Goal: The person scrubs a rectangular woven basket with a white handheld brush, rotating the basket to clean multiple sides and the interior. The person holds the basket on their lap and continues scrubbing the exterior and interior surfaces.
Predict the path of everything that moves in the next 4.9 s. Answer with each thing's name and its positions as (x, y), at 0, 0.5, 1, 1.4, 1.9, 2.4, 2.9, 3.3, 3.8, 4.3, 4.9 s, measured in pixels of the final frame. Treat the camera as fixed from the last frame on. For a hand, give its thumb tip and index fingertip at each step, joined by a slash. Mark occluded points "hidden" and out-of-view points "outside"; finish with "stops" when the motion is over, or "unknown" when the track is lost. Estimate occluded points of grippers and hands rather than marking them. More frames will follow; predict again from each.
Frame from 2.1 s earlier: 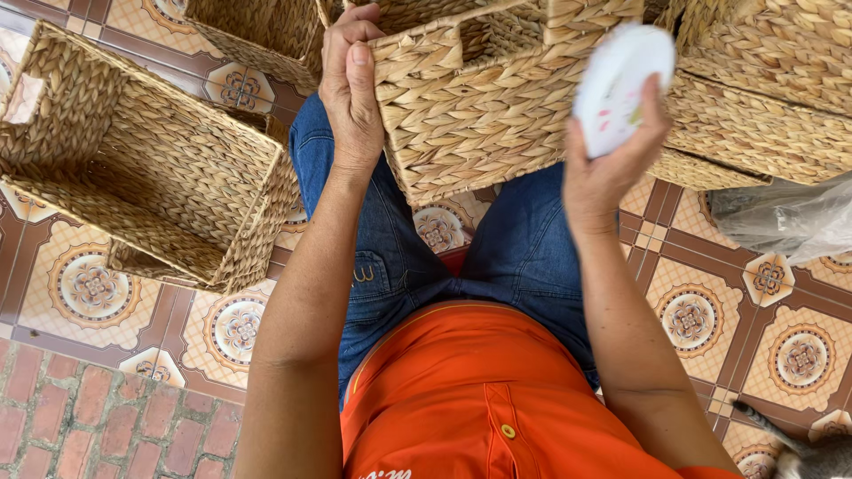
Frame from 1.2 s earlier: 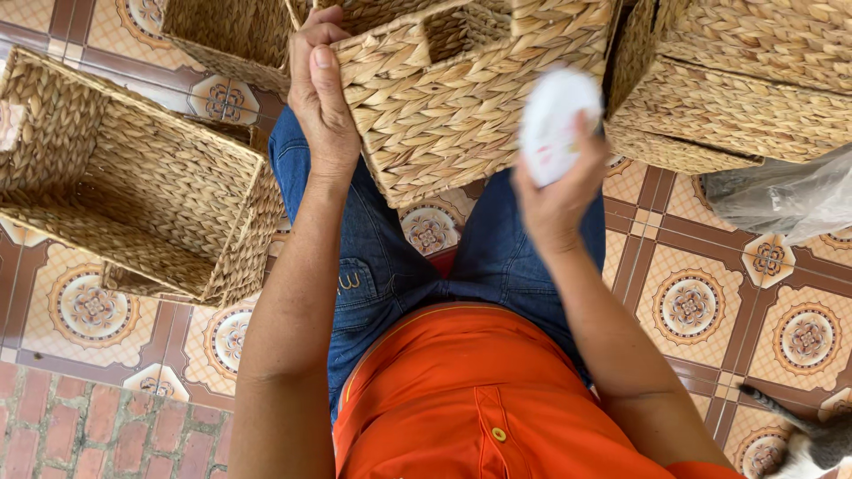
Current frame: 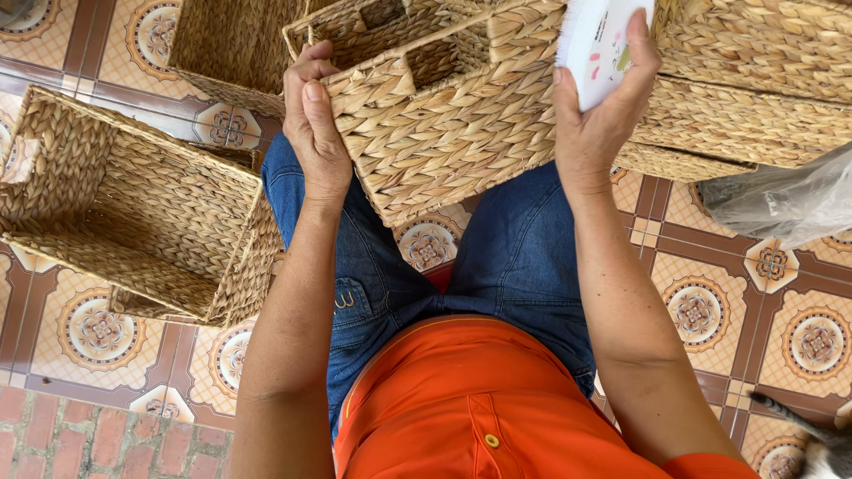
rectangular woven basket: (446, 96) (443, 88) (444, 98) (443, 94) (447, 90) (500, 82) (449, 104) (364, 22) (470, 150) (471, 155) (477, 161)
white oval scrub brush: (602, 47) (381, 184) (527, 137) (448, 178) (455, 170) (555, 150) (578, 158) (669, 140) (707, 139) (678, 164) (443, 163)
left hand: (308, 88)/(335, 71) (302, 87)/(326, 71) (306, 83)/(328, 66) (300, 81)/(325, 66) (304, 80)/(330, 63) (451, 37)/outside outside/(469, 6) outside/(228, 15) (232, 24)/(246, 85) (248, 65)/(279, 98) (284, 113)/(310, 137)
right hand: (557, 79)/(631, 29) (379, 223)/(391, 167) (491, 171)/(550, 133) (435, 213)/(465, 171) (434, 212)/(466, 167) (526, 183)/(587, 143) (554, 195)/(608, 147) (655, 159)/(700, 134) (724, 158)/(726, 140) (664, 192)/(706, 167) (427, 211)/(473, 156)

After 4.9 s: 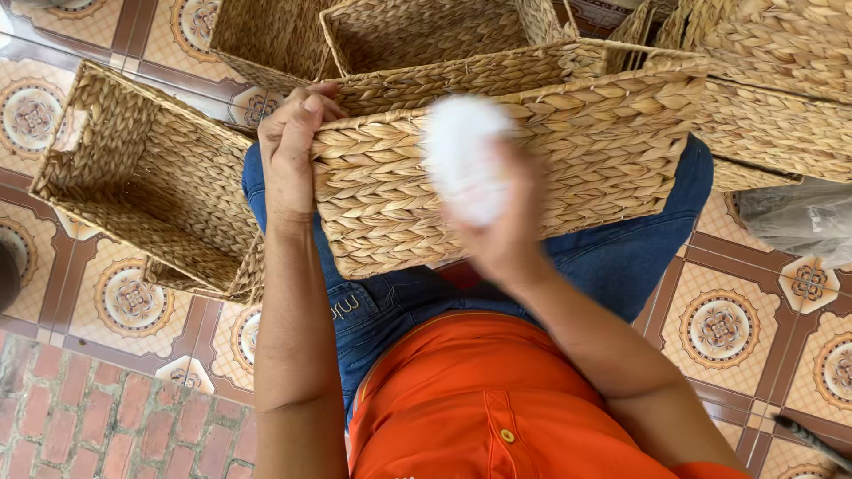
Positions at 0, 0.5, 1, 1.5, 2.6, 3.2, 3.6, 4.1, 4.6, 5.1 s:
rectangular woven basket: (506, 157) (483, 153) (503, 154) (485, 155) (497, 155) (496, 153) (499, 154) (496, 151) (499, 149) (501, 157)
white oval scrub brush: (470, 157) (673, 104) (380, 177) (688, 105) (514, 149) (722, 111) (418, 158) (549, 133) (367, 207) (605, 177)
left hand: (313, 100)/(338, 125) (311, 105)/(319, 136) (307, 105)/(327, 126) (307, 107)/(321, 126) (302, 104)/(329, 123) (305, 104)/(330, 122) (273, 93)/(318, 123) (282, 93)/(327, 123) (283, 94)/(327, 124) (288, 98)/(337, 126)
right hand: (451, 205)/(502, 151) (622, 146)/(705, 97) (378, 220)/(397, 157) (631, 146)/(715, 107) (480, 192)/(542, 145) (673, 152)/(756, 116) (398, 206)/(436, 150) (519, 171)/(581, 129) (368, 252)/(378, 197) (573, 210)/(636, 172)

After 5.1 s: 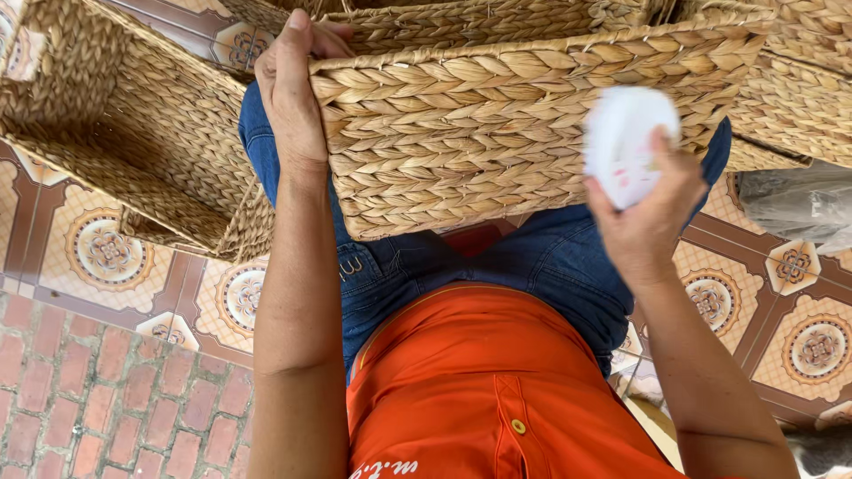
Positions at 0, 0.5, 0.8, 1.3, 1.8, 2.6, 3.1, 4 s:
white oval scrub brush: (630, 144) (368, 217) (552, 186) (530, 184) (724, 146) (686, 95) (777, 62) (478, 97)
right hand: (589, 178)/(665, 139) (377, 265)/(373, 215) (531, 219)/(577, 182) (502, 227)/(554, 180) (668, 170)/(762, 144) (620, 128)/(728, 91) (716, 98)/(827, 62) (441, 153)/(504, 87)

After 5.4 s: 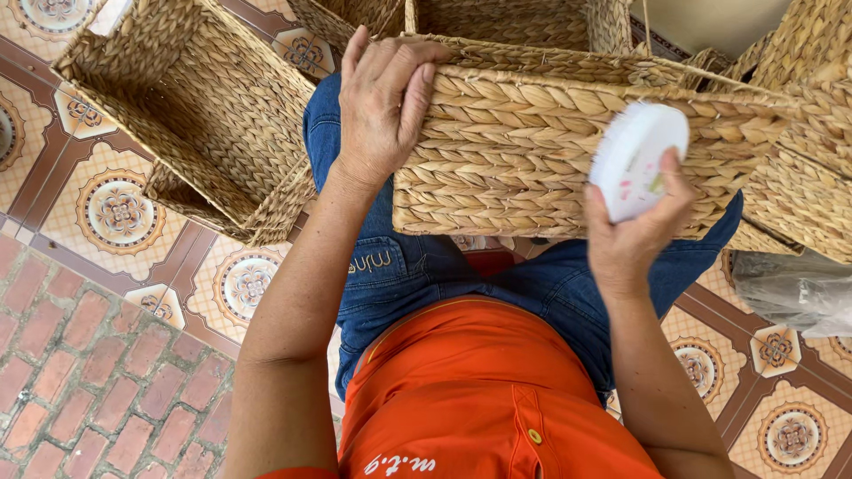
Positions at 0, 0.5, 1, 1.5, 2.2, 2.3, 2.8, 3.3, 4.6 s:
rectangular woven basket: (579, 140) (594, 146) (603, 148) (591, 152) (595, 146) stops
white oval scrub brush: (639, 160) (573, 147) (488, 156) (753, 153) (786, 157) (700, 158) (784, 185) (760, 190) (761, 213)
left hand: (427, 63)/(440, 52) (427, 62)/(442, 54) (429, 56)/(441, 49) (436, 57)/(452, 56) (444, 53)/(457, 57) stops
right hand: (593, 183)/(679, 159) (538, 180)/(603, 141) (467, 197)/(517, 154) (693, 166)/(793, 151) (716, 169)/(826, 159) (644, 182)/(740, 163) (726, 199)/(826, 190) (700, 209)/(801, 189) (705, 229)/(799, 215)

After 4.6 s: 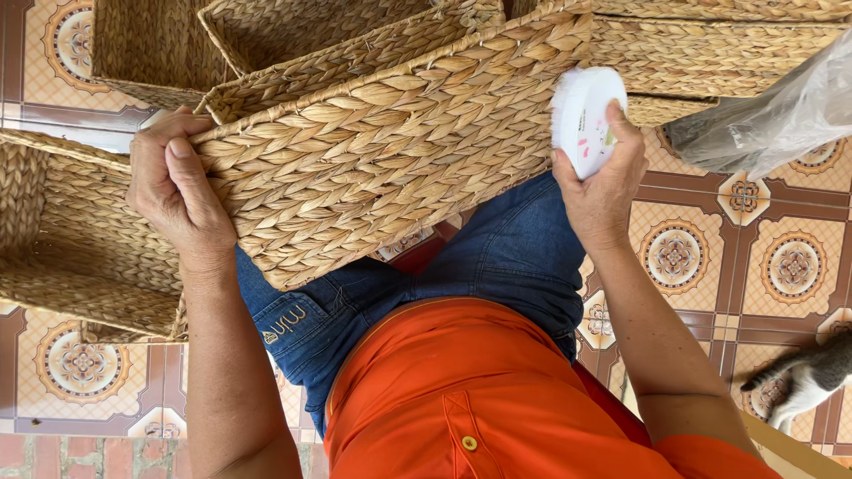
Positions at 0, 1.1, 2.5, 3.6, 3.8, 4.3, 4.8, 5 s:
rectangular woven basket: (393, 140) (402, 131) (378, 157) (374, 158) (369, 153) (377, 157) (382, 159) (372, 155)
white oval scrub brush: (588, 120) (398, 198) (283, 180) (372, 159) (382, 171) (369, 219) (257, 297) (384, 234)
left hand: (169, 138)/(201, 129) (173, 133)/(199, 122) (143, 161)/(170, 149) (145, 163)/(181, 151) (149, 159)/(182, 151) (163, 160)/(188, 152) stops
right hand: (555, 155)/(616, 108) (393, 236)/(413, 183) (290, 227)/(283, 164) (368, 200)/(381, 141) (369, 211)/(393, 157) (371, 255)/(369, 205) (292, 320)/(248, 293) (385, 266)/(385, 225)

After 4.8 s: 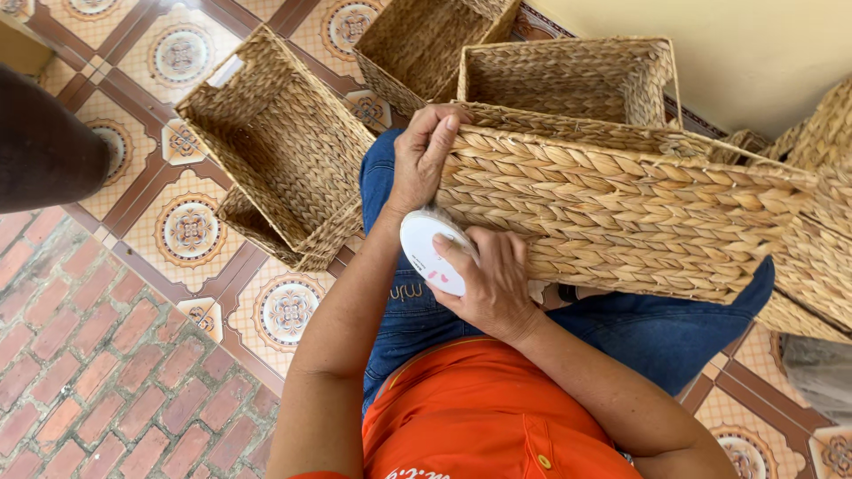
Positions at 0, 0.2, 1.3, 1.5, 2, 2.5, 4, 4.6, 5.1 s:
rectangular woven basket: (615, 206) (615, 199) (611, 201) (612, 197) (606, 197) (605, 201) (610, 208) (729, 110) (696, 166)
white oval scrub brush: (438, 251) (562, 264) (574, 226) (457, 204) (643, 215) (578, 202) (774, 278) outside (757, 284)
left hand: (455, 119)/(464, 120) (462, 117)/(472, 120) (445, 111)/(461, 119) (445, 107)/(463, 116) (441, 104)/(458, 113) (443, 107)/(460, 115) (776, 192)/(734, 175) outside (512, 76)/(498, 102)
right hand: (439, 285)/(448, 244) (535, 290)/(580, 257) (541, 253)/(597, 221) (446, 241)/(476, 194) (597, 237)/(676, 211) (549, 229)/(606, 197) (732, 288)/(805, 290) outside (816, 265)/(799, 218)

